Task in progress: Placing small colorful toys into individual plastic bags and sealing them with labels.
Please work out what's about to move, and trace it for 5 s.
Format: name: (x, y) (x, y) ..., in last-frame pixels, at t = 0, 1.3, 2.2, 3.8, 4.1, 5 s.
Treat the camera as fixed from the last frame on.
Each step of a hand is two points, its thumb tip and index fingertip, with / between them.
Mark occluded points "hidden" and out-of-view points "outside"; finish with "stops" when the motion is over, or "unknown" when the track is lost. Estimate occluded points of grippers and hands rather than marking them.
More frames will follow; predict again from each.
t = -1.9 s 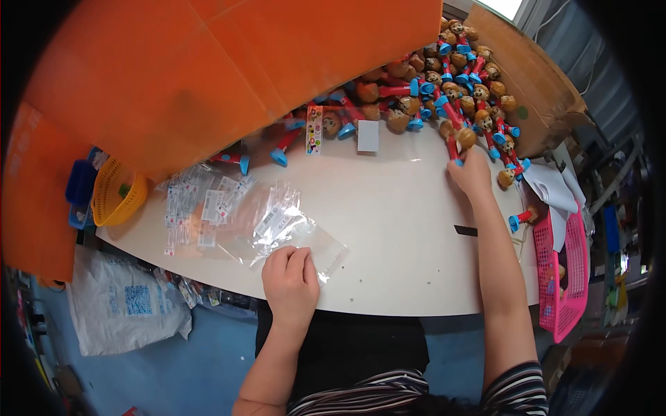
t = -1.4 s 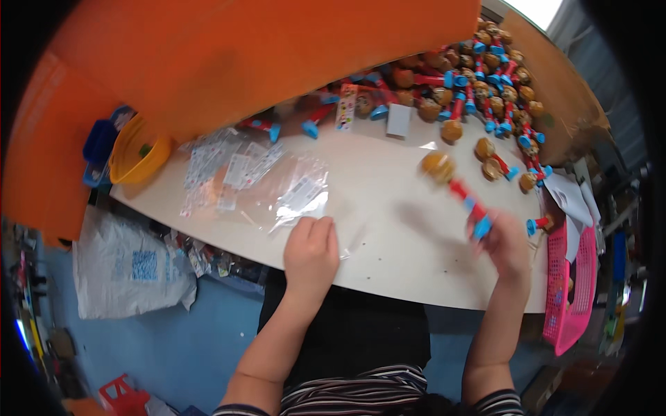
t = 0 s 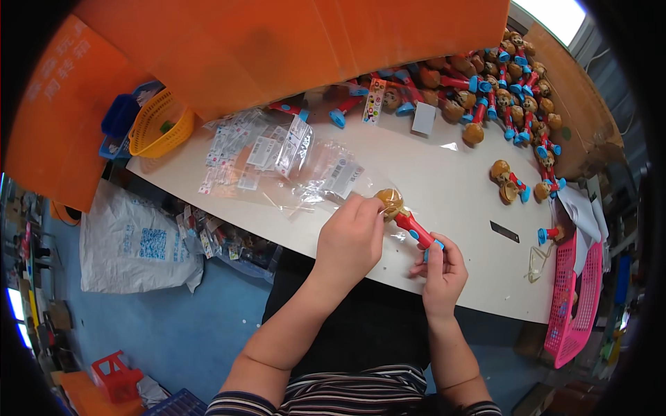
red and blue toy with brown head: (407, 220) (395, 218) (400, 221) (397, 206) (401, 204) (403, 198)
clear plastic bag with label: (338, 177) (375, 184) (383, 196) (397, 198) (400, 196) (402, 200)
left hand: (379, 215)/(379, 208) (402, 233)/(404, 223) (404, 260)/(407, 248) (410, 271)/(413, 260) (413, 268)/(419, 261) (384, 289)/(367, 239)
right hand: (427, 250)/(426, 238) (408, 255)/(422, 243) (407, 260)/(417, 228) (426, 249)/(408, 253) (428, 248)/(411, 253) (426, 242)/(413, 250)

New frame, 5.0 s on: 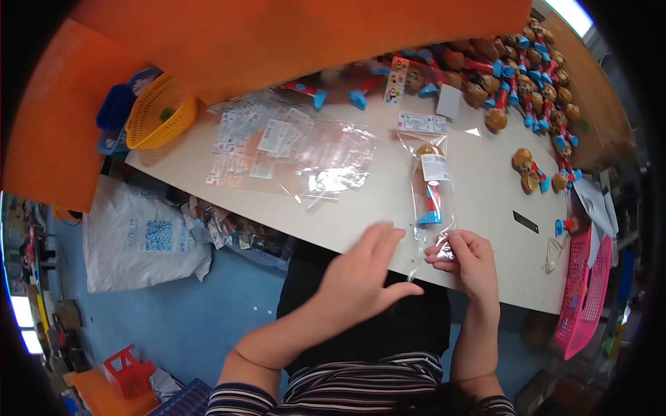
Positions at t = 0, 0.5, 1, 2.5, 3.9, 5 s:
red and blue toy with brown head: (431, 185) (428, 188) (429, 193) (427, 211) (409, 226) (414, 232)
clear plastic bag with label: (430, 187) (424, 183) (426, 186) (426, 204) (411, 219) (417, 223)
left hand: (415, 283)/(399, 231) (356, 248)/(355, 252) (188, 80)/(176, 75) (392, 269)/(400, 263) (376, 285)/(386, 278) (379, 275)/(377, 274)
right hand: (454, 232)/(439, 239) (454, 232)/(441, 241) (455, 233)/(443, 242) (452, 277)/(462, 250) (427, 291)/(427, 281) (419, 299)/(429, 283)

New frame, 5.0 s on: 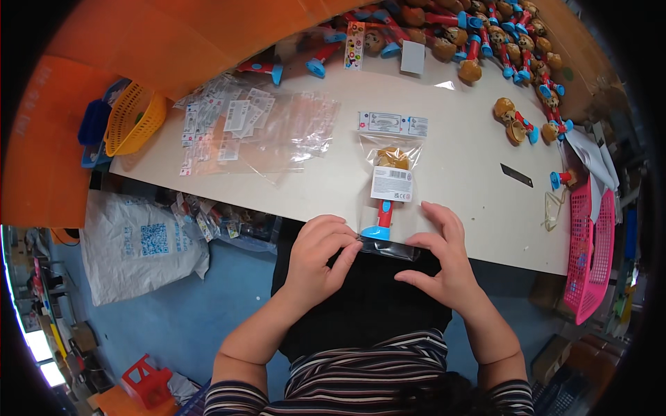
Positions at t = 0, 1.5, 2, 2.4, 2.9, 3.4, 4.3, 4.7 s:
red and blue toy with brown head: (387, 196) (377, 220) (375, 251) (379, 251) (375, 250) (381, 239) (389, 215) (395, 220)
clear plastic bag with label: (389, 185) (372, 208) (375, 240) (371, 234) (366, 232) (371, 225) (373, 205) (380, 207)
left hand: (355, 245)/(353, 244) (364, 278)/(348, 271) (355, 229)/(328, 190) (374, 222)/(351, 189) (338, 212)/(350, 190) (378, 231)/(351, 192) (377, 218)/(371, 185) (383, 227)/(379, 190)
right hand: (404, 267)/(413, 248) (409, 240)/(392, 241) (397, 276)/(386, 279) (393, 296)/(390, 271) (403, 286)/(387, 267) (389, 291)/(392, 276) (431, 254)/(398, 249) (441, 242)/(403, 239)

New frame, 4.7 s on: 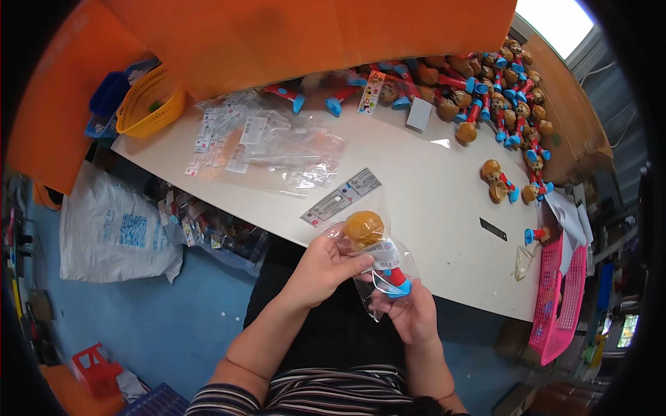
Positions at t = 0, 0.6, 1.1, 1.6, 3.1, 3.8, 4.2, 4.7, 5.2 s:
red and blue toy with brown head: (381, 256) (365, 256) (366, 262) (364, 278) (381, 277) (251, 265) hidden hidden hidden
clear plastic bag with label: (369, 242) (362, 246) (361, 253) (360, 271) (375, 264) (242, 260) hidden hidden hidden
clear plastic bag with label: hidden hidden hidden hidden hidden hidden hidden (266, 141) (290, 145)
left hand: (371, 260)/(371, 227) (355, 234)/(351, 212) (337, 227)/(352, 210) (337, 244)/(354, 217) (372, 245)/(356, 211) (213, 250)/(215, 229) (149, 165)/(156, 156) (307, 172)/(300, 153) (324, 175)/(317, 165)
right hand: (419, 281)/(385, 274) (368, 301)/(370, 277) (378, 296)/(363, 271) (376, 285)/(360, 286) (385, 317)/(369, 296) (374, 305)/(374, 268) (388, 265)/(380, 256) (399, 259)/(387, 255) (385, 189)/(376, 191)

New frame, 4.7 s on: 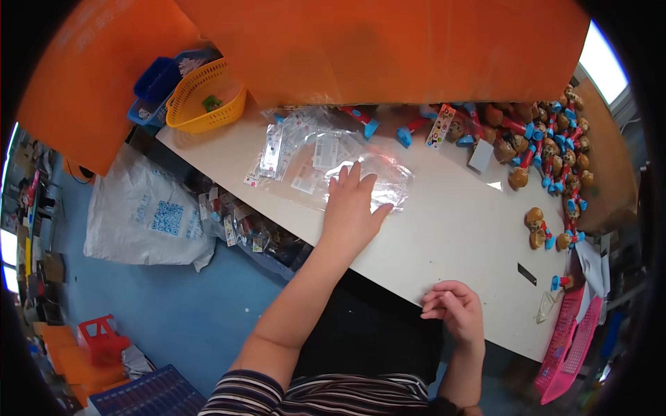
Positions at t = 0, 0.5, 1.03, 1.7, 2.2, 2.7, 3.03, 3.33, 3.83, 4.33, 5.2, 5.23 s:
red and blue toy with brown head: (541, 227) (541, 227) (541, 227) (541, 227) (549, 224) (456, 270) (442, 284) (448, 275) (435, 277) (431, 264) (431, 256) (430, 256)
clear plastic bag with label: (335, 161) (360, 170) (377, 187) (379, 196) (383, 209) (393, 209) (401, 204) (399, 208) (412, 212) (413, 226) (420, 232) (419, 233)
left hand: (373, 199)/(368, 179) (389, 205)/(384, 195) (404, 241)/(403, 225) (392, 236)/(391, 230) (405, 253)/(410, 244) (416, 248)/(415, 242) (418, 250)/(418, 246) (422, 250)/(419, 247) (435, 254)/(435, 250) (448, 267)/(449, 260) (443, 284)/(445, 277) (444, 286)/(447, 279)
right hand: (444, 295)/(434, 289) (448, 233)/(437, 231) (419, 211)/(411, 220) (458, 221)/(455, 231) (554, 241)/(560, 231) (466, 292)/(476, 280) (451, 310)/(464, 302) (450, 302)/(461, 295) (441, 292)/(453, 287) (435, 289)/(448, 278) (441, 295)/(456, 285) (441, 295)/(457, 285)

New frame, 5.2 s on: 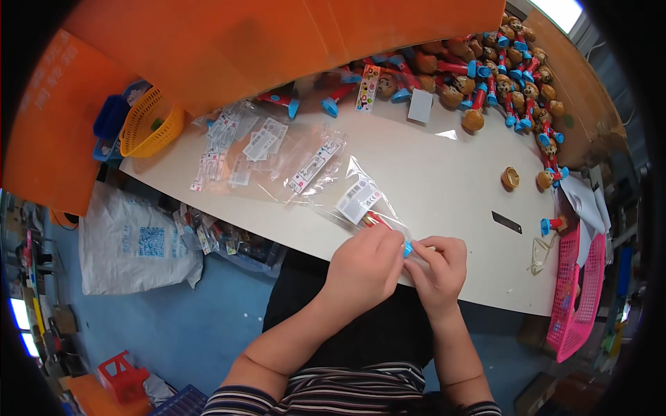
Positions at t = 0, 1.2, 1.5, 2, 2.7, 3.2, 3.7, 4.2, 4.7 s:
red and blue toy with brown head: (377, 220) (357, 195) (352, 199) (356, 199) (370, 191) (364, 191) (363, 191) (366, 197) (371, 203)
clear plastic bag with label: (354, 198) (359, 203) (352, 198) (358, 198) (374, 196) (367, 196) (367, 195) (369, 202) (372, 206)
left hand: (399, 250)/(398, 242) (353, 257)/(356, 252) (391, 272)/(391, 261) (388, 270)/(390, 263) (171, 152)/(175, 153) (175, 132)/(170, 121) (362, 281)/(369, 253) (361, 280)/(357, 270) (360, 277)/(366, 265)
right hand: (405, 260)/(416, 246) (392, 243)/(400, 234) (396, 250)/(391, 256) (402, 249)/(394, 256) (412, 241)/(407, 251) (412, 251)/(410, 249) (408, 255)/(402, 245) (413, 257)/(407, 244) (413, 261)/(407, 251)

